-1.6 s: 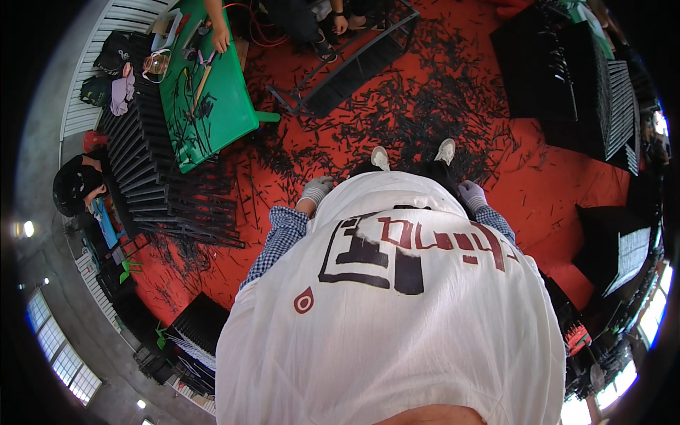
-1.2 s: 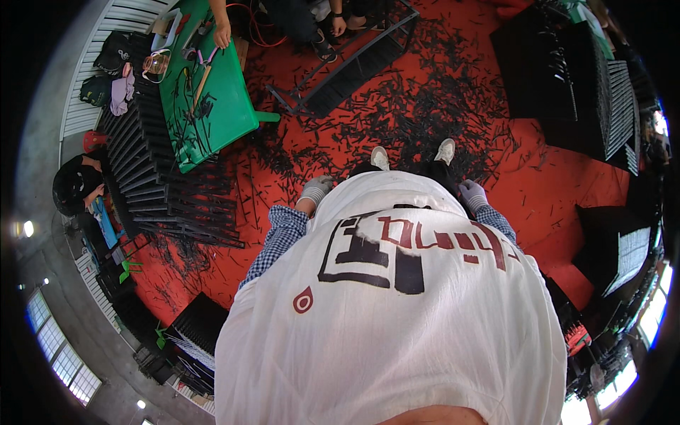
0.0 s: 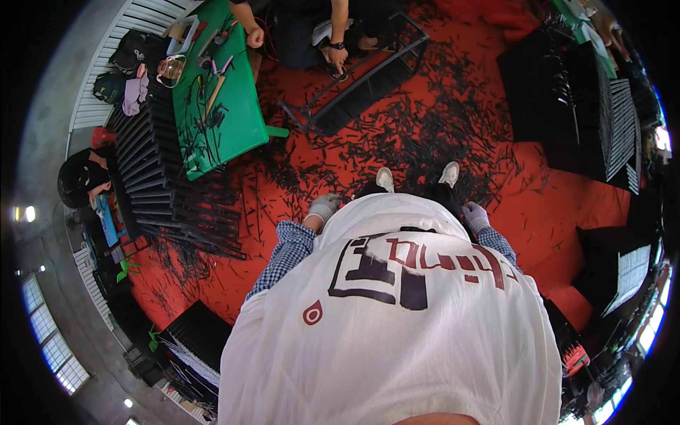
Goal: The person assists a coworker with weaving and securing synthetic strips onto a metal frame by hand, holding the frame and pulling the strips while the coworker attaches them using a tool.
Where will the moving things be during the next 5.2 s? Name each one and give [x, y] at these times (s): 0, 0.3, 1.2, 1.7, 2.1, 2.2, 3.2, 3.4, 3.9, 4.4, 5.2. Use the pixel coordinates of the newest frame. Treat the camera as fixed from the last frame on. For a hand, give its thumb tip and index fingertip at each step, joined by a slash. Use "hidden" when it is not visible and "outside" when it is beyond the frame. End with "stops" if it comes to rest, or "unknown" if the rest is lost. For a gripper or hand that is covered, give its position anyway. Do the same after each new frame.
left hand: [337, 198]/[338, 194] [336, 197]/[338, 195] [337, 197]/[338, 195] [338, 199]/[338, 197] [338, 198]/[338, 195] [337, 198]/[337, 195] [337, 197]/[339, 194] [339, 197]/[338, 195] [340, 198]/[339, 195] [372, 200]/[367, 199] [422, 212]/[419, 212]
right hand: [463, 205]/[464, 206] [462, 206]/[464, 206] [462, 206]/[463, 206] [462, 206]/[463, 206] [462, 206]/[463, 207] [462, 206]/[464, 206] [462, 206]/[463, 207] [462, 206]/[463, 206] [462, 205]/[463, 205] [459, 215]/[467, 215] [491, 210]/[495, 209]

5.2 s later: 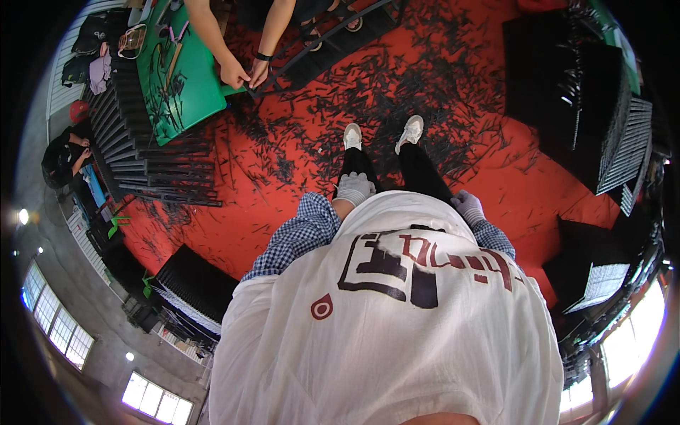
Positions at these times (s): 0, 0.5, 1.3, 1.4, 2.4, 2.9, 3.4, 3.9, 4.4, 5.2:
black metal frame with woven strip panel: [324, 42] [324, 42] [324, 42] [324, 42] [324, 42] [317, 58] stops
left hand: [371, 192]/[369, 190] [380, 202]/[379, 201] [384, 174]/[379, 174] [385, 167]/[381, 167] [369, 113]/[365, 104] [365, 123]/[361, 115] stops
right hand: [451, 198]/[456, 196] [464, 191]/[468, 189] [417, 113]/[420, 113] [412, 99]/[415, 99] [327, 22]/[324, 11] [326, 21]/[317, 10] [331, 21]/[322, 9] [331, 21]/[323, 9] [323, 26]/[317, 12] [330, 22]/[326, 8]

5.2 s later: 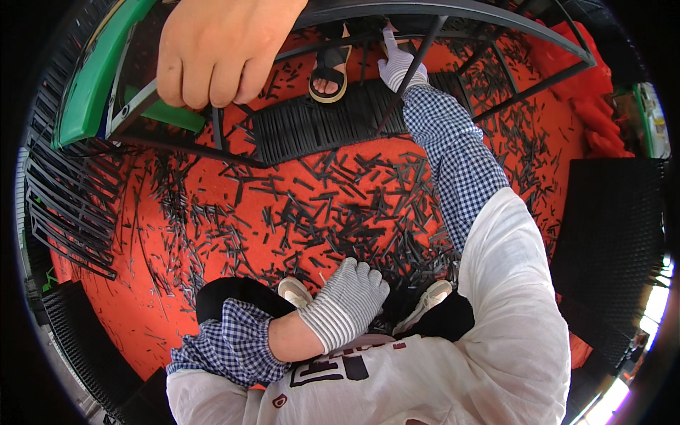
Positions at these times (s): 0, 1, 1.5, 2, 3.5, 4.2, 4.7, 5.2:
black metal frame with woven strip panel: [356, 76] [351, 77] [351, 78] [343, 79] [373, 162] [386, 155] [388, 152] [407, 135]
left hand: [375, 306]/[375, 282] [374, 304]/[376, 287] [374, 304]/[375, 287] [373, 306]/[375, 288] [373, 277]/[367, 248] [364, 297]/[351, 287] [369, 294]/[354, 284] [376, 250]/[374, 215]
right hand: [383, 56]/[389, 28] [365, 43]/[362, 45] [370, 42]/[363, 44] [370, 47]/[361, 47] [398, 94]/[393, 95] [405, 101]/[393, 101] [408, 98]/[397, 101] [420, 80]/[408, 79]

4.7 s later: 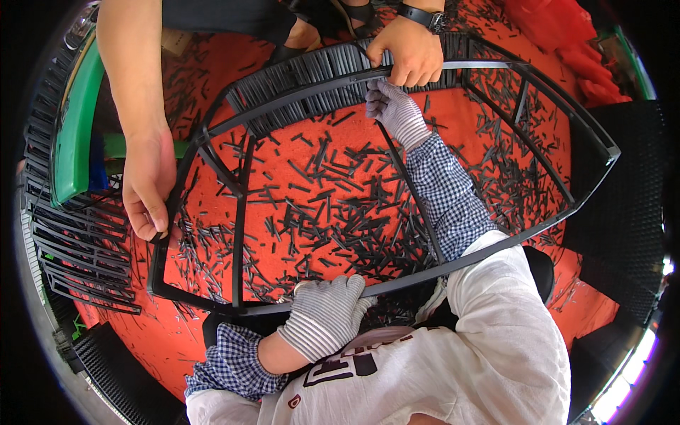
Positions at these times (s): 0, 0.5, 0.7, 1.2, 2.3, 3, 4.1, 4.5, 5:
black metal frame with woven strip panel: [356, 149] [346, 124] [346, 99] [346, 91] [341, 63] [355, 42] [357, 38] [330, 53] [296, 58]
left hand: [367, 299]/[351, 291] [355, 260]/[341, 227] [366, 265]/[363, 232] [372, 268]/[371, 235] [364, 270]/[354, 239] [367, 263]/[357, 236] [366, 247]/[353, 219] [370, 246]/[359, 221] [368, 248]/[357, 224]
right hand: [381, 80]/[371, 85] [387, 57]/[375, 60] [388, 40]/[379, 43] [392, 21]/[385, 23] [371, 41]/[369, 44] outside outside [432, 2]/[437, 18] outside

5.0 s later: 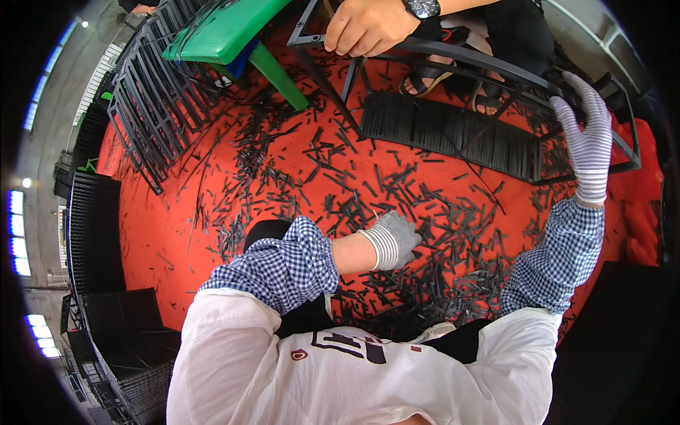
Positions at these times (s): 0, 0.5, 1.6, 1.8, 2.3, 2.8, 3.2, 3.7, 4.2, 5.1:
right hand: [561, 97]/[571, 75] [548, 92]/[559, 75] [547, 88]/[556, 76] stops

